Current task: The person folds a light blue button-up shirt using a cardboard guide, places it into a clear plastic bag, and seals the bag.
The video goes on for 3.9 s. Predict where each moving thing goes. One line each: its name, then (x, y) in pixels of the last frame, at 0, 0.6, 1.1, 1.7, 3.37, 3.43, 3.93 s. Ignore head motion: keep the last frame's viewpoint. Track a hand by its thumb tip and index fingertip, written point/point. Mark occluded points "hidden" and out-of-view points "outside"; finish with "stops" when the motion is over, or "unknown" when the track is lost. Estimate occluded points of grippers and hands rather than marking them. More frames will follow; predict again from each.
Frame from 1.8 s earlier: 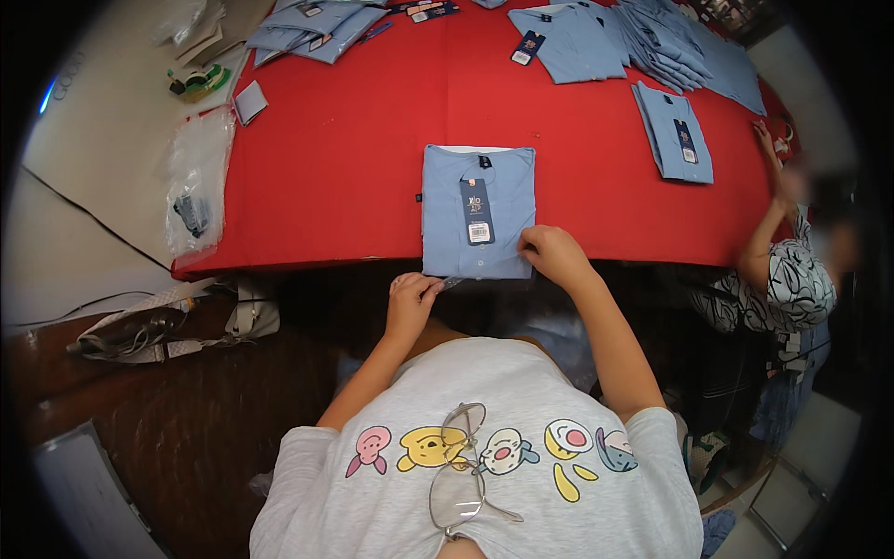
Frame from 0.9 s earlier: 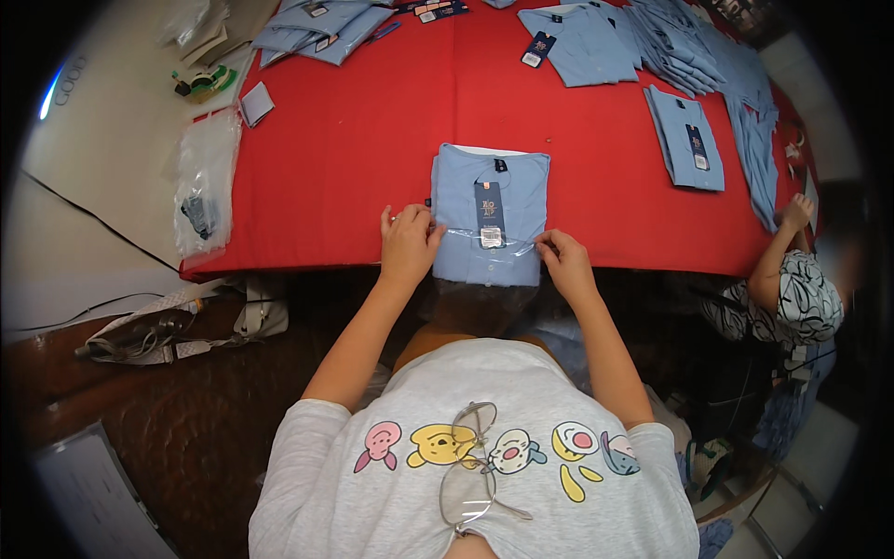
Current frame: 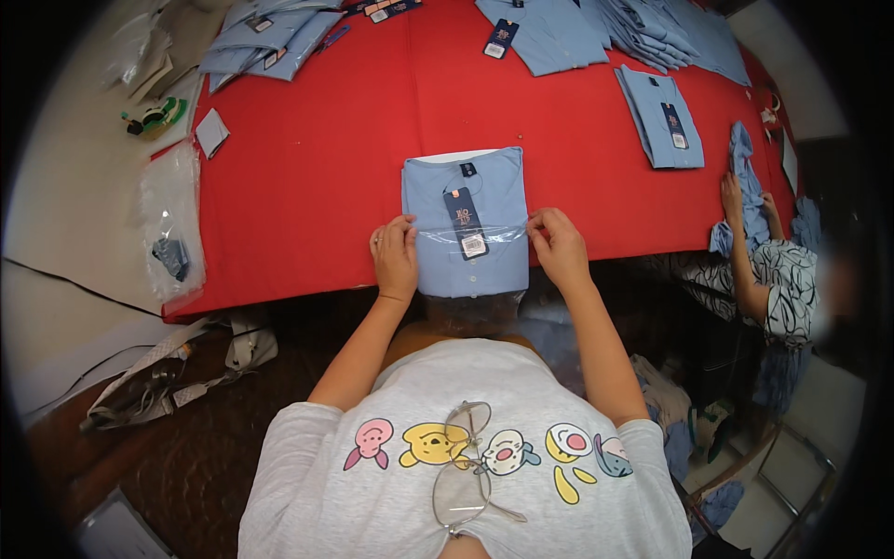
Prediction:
folded light blue shirt: (467, 224) (468, 224) (464, 233) (456, 220) (431, 174) (428, 173) (420, 185)
clear plastic bag: (472, 274) (471, 265) (464, 239) (455, 225) (427, 184) stops
left hand: (415, 231)/(410, 230) (420, 229)/(411, 223) (412, 177)/(402, 180) (420, 197)/(413, 184) (400, 250)/(415, 230) (400, 239)/(416, 216) (432, 186)/(437, 148)
right hand: (533, 230)/(536, 226) (527, 204)/(526, 206) (523, 174)/(524, 169) (494, 199)/(495, 184) (489, 254)/(484, 222) (489, 227)/(491, 191) (438, 191)/(447, 154)

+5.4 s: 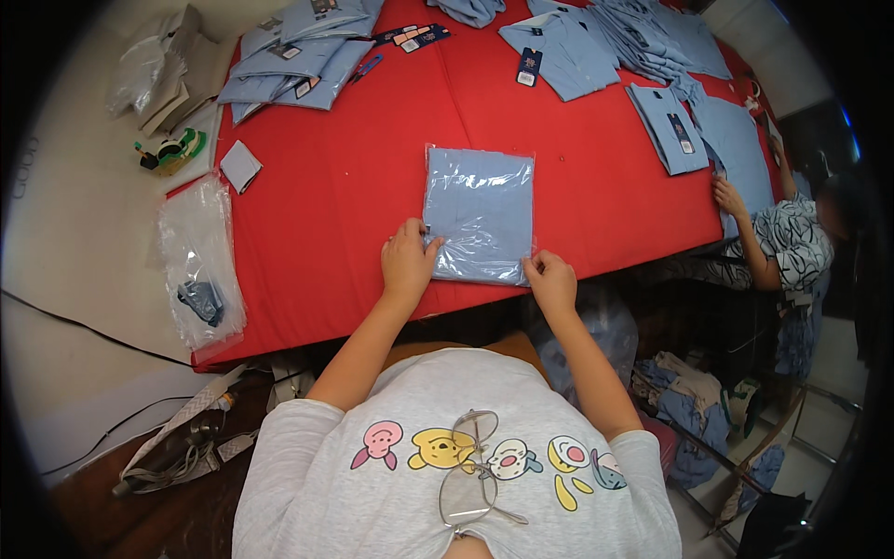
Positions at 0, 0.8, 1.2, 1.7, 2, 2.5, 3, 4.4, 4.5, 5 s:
right hand: (528, 262)/(537, 267) (518, 273)/(548, 235) (483, 272)/(499, 228) (474, 283)/(490, 233) (525, 249)/(528, 228) (534, 249)/(534, 237) (532, 248)/(531, 238) (540, 242)/(539, 235) (539, 239)/(540, 233) (646, 296)/(649, 299)

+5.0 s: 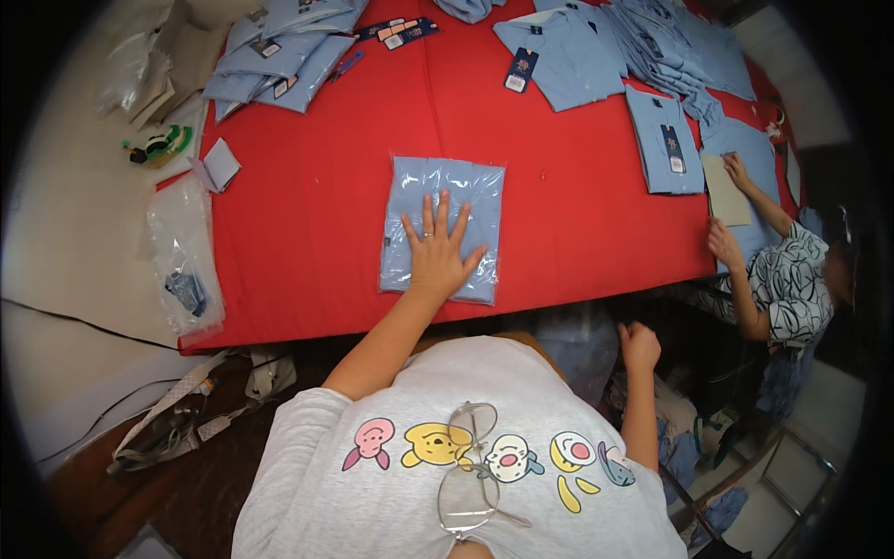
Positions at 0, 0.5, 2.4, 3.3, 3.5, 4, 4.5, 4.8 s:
folded light blue shirt: (443, 228) (440, 220) (259, 14) stops
clear plastic bag: (443, 228) (440, 220) (259, 14) stops
clear plastic bag: hidden hidden (200, 243) (173, 242) (119, 247) (387, 203) (595, 247) (610, 182)
left hand: (481, 249)/(463, 206) (474, 220)/(463, 176) (180, 240)/(170, 256) (123, 218)/(124, 220) (80, 199)/(78, 191) (409, 287)/(421, 270) (478, 236)/(483, 228) (479, 241)/(481, 232)
right hand: (622, 322)/(624, 325) (486, 316)/(469, 285) (371, 275)/(363, 259) (386, 284)/(377, 269) (364, 286)/(359, 267) (448, 234)/(452, 215) (665, 217)/(649, 218) (665, 180)/(656, 183)

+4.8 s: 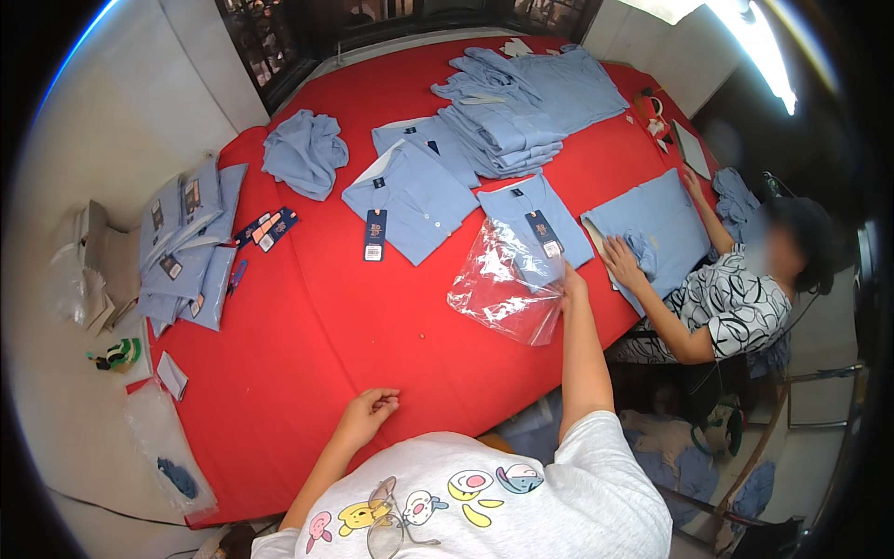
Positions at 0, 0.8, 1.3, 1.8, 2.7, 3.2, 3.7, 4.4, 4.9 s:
folded light blue shirt: (536, 229) (392, 414) (367, 436) (385, 421) stops
clear plastic bag: (507, 284) (384, 474) (393, 497) (466, 497) (454, 501) (456, 502) (433, 498) (417, 483) (416, 485)
navy and orange hang tags: (543, 233) (392, 426) (380, 436) (393, 414) (377, 406) (353, 428) (386, 435) stops
left hand: (393, 405)/(394, 395) (335, 444)/(340, 436) (336, 450)/(342, 443) (400, 443)/(402, 416) (380, 435)/(371, 423) (361, 433)/(358, 423) (368, 435)/(367, 423) (378, 401)/(375, 396) (346, 400)/(343, 384)
right hand: (559, 255)/(552, 261) (416, 444)/(419, 455) (421, 493)/(413, 492) (504, 488)/(501, 481) (480, 496)/(476, 493) (484, 500)/(487, 497) (450, 489)/(446, 487) (434, 476)/(434, 476) (437, 477)/(435, 477)

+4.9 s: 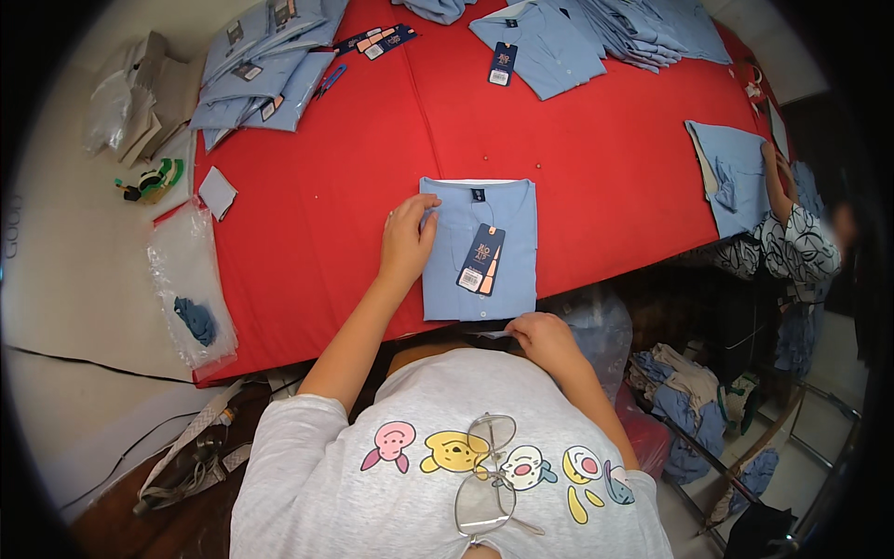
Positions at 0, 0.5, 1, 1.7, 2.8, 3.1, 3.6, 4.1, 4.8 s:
clear plastic bag: (489, 337) (535, 297) (545, 301) (542, 336) (682, 351) (637, 323) (542, 319) (490, 361) (467, 349)
left hand: (439, 217)/(437, 200) (505, 311)/(510, 284) (543, 318)/(552, 273) (540, 334)/(557, 299) (690, 325)/(692, 330) (661, 280)/(668, 285) (498, 275)/(499, 268) (467, 362)/(471, 349) (475, 214)/(473, 183)
right hand: (516, 331)/(512, 332) (557, 271)/(560, 277) (585, 291)/(595, 267) (596, 283)/(591, 281) (741, 371)/(760, 333) (648, 358)/(648, 333) (599, 348)/(592, 327) (512, 349)/(508, 345) (505, 341)/(502, 339)

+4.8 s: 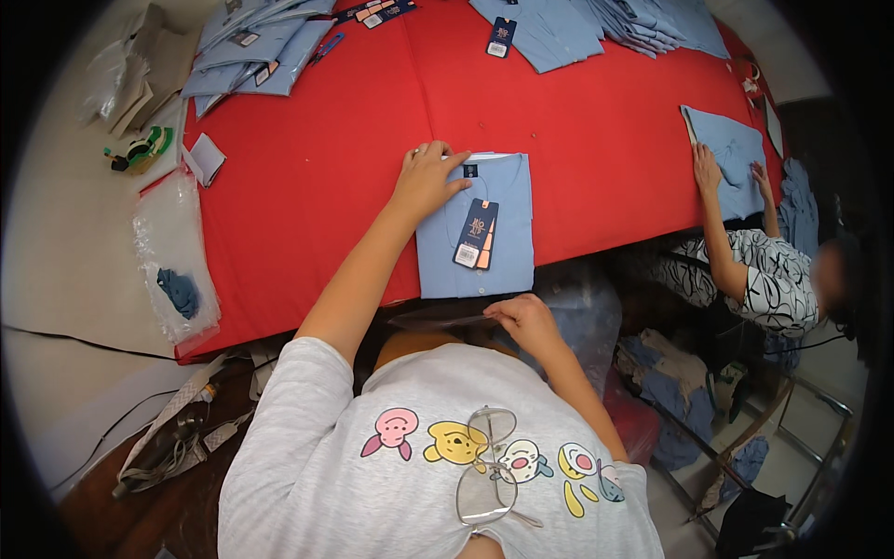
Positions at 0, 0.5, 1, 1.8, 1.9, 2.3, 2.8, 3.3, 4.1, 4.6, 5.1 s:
clear plastic bag: (454, 321) (503, 322) (499, 332) (499, 329) (499, 327) (500, 325) (507, 322) (490, 321) (484, 310) (482, 299) (479, 303)
navy and orange hang tags: (476, 233) (476, 233) (476, 233) (484, 252) (483, 252) (481, 250) (483, 253) (483, 253) (483, 253) (483, 253) (476, 250)
left hand: (465, 185)/(464, 154) (492, 334)/(490, 313) (472, 345)/(463, 341) (490, 341)/(481, 336) (489, 340)/(480, 335) (490, 338)/(480, 334) (488, 342)/(480, 340) (456, 323)/(454, 317) (432, 258)/(427, 254) (426, 258)/(421, 256) (432, 269)/(432, 264)
right hand: (493, 314)/(489, 312) (529, 311)/(522, 308) (536, 321)/(532, 318) (488, 288)/(488, 282) (488, 287)/(488, 281) (491, 283)/(487, 275) (535, 311)/(535, 306) (519, 289)/(520, 284) (531, 260)/(531, 254) (529, 247)/(530, 242) (481, 243)/(479, 210)

